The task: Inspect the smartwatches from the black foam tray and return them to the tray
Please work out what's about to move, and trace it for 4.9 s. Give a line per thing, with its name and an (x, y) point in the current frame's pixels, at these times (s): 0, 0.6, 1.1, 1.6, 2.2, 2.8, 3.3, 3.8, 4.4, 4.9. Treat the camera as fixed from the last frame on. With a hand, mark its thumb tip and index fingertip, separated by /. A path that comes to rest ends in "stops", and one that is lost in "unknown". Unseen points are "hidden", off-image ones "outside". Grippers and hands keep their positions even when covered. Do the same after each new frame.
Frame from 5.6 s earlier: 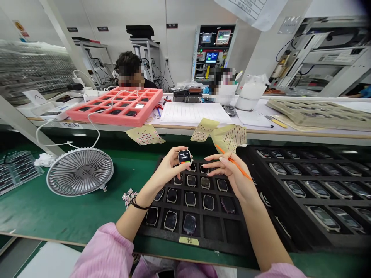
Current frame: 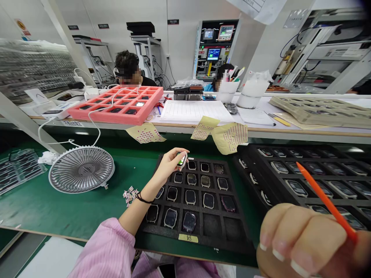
smartwatch with silver case: (183, 160) (185, 156) (184, 157) (185, 164) (187, 167) (194, 167) (206, 186) (214, 224) (219, 227) (219, 227)
orange pointed stick: (328, 203) (318, 198) (300, 209) (235, 185) (233, 187) (262, 188) (286, 199) (322, 270) (159, 212) (111, 203)
left hand: (188, 151)/(189, 153) (189, 156)/(189, 148) (194, 163)/(190, 148) (195, 168)/(195, 157) (197, 170)/(197, 158) (199, 179)/(197, 151) (210, 201)/(211, 178) (216, 235)/(223, 224) (151, 213)/(153, 211) (144, 185)/(147, 180)
right hand: outside/(311, 275) outside/(327, 273) (324, 214)/(269, 220) (227, 173)/(211, 184) (226, 173)/(209, 184) (254, 170)/(230, 178) (275, 175)/(246, 184) (275, 211)/(254, 222) (175, 233)/(174, 226) (169, 249)/(174, 242)

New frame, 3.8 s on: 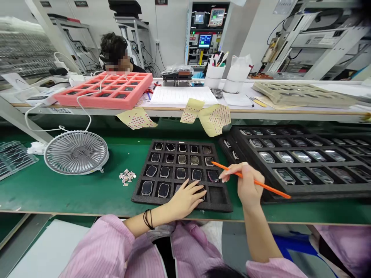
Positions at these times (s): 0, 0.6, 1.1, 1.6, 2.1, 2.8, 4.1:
orange pointed stick: (251, 180) (155, 176) (114, 176) hidden hidden (115, 174) (115, 174)
stack of smartwatches: (170, 147) (170, 147) (170, 147) (157, 152) (169, 150) (182, 150) (189, 149)
left hand: (201, 199)/(207, 191) (144, 185)/(146, 186) (138, 166)/(140, 162) (153, 156)/(160, 149) (169, 154)/(169, 146) (181, 154)/(184, 147) (189, 157)/(190, 141)
right hand: (240, 167)/(226, 178) (166, 198)/(165, 195) (162, 213)/(166, 209) (164, 215)/(168, 211) (163, 215)/(168, 210) (162, 215)/(169, 210) (195, 166)/(196, 157)

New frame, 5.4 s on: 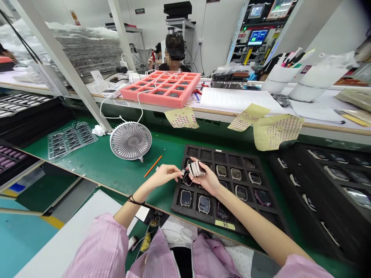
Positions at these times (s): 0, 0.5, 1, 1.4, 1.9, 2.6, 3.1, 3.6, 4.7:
stack of smartwatches: (195, 169) (197, 172) (197, 172) (198, 171) (202, 169) (203, 166) (203, 167) (212, 164) (204, 169)
left hand: (182, 174)/(181, 177) (190, 176)/(186, 180) (188, 176)/(185, 179) (193, 170)/(188, 173) (196, 166)/(192, 171) (170, 173)/(166, 173) (177, 165)/(175, 165) (207, 160)/(207, 157) (170, 175)/(171, 174)
right hand: (198, 162)/(190, 158) (197, 167)/(190, 157) (196, 167)/(190, 158) (198, 166)/(194, 155) (205, 162)/(200, 150) (207, 159)/(203, 148) (207, 160)/(204, 148) (216, 159)/(216, 144) (206, 164)/(204, 150)

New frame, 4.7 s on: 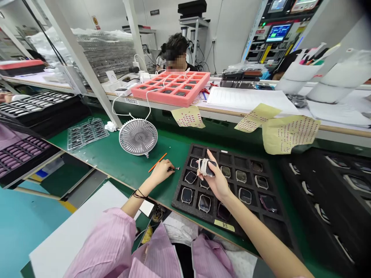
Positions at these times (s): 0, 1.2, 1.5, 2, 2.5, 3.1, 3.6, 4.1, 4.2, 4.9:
stack of smartwatches: (206, 167) (203, 169) (203, 171) (202, 174) (201, 176) (195, 177) (201, 171) (204, 169) (204, 169) (214, 169)
left hand: (173, 172)/(174, 170) (199, 170)/(197, 169) (198, 172)/(197, 171) (199, 174)/(199, 175) (200, 177)/(199, 178) (188, 167)/(187, 160) (167, 163)/(166, 162) (175, 159)/(175, 159) (175, 159)/(176, 160) (211, 166)/(212, 162)
right hand: (207, 162)/(208, 148) (203, 161)/(195, 158) (202, 162)/(199, 167) (201, 164)/(196, 170) (198, 166)/(194, 174) (195, 167)/(188, 168) (202, 163)/(193, 162) (206, 163)/(202, 154) (206, 163)/(202, 154) (215, 165)/(216, 153)

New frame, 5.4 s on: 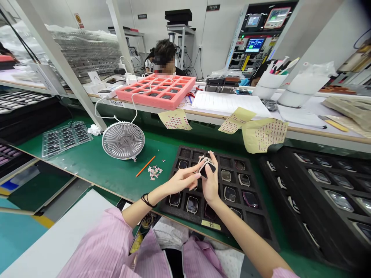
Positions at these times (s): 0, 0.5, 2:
stack of smartwatches: (206, 167) (210, 160) (206, 156)
left hand: (201, 176)/(205, 161) (203, 170)/(213, 154) (198, 154)/(200, 151)
right hand: (206, 165)/(209, 153) (203, 160)/(211, 145) (212, 157)/(213, 155)

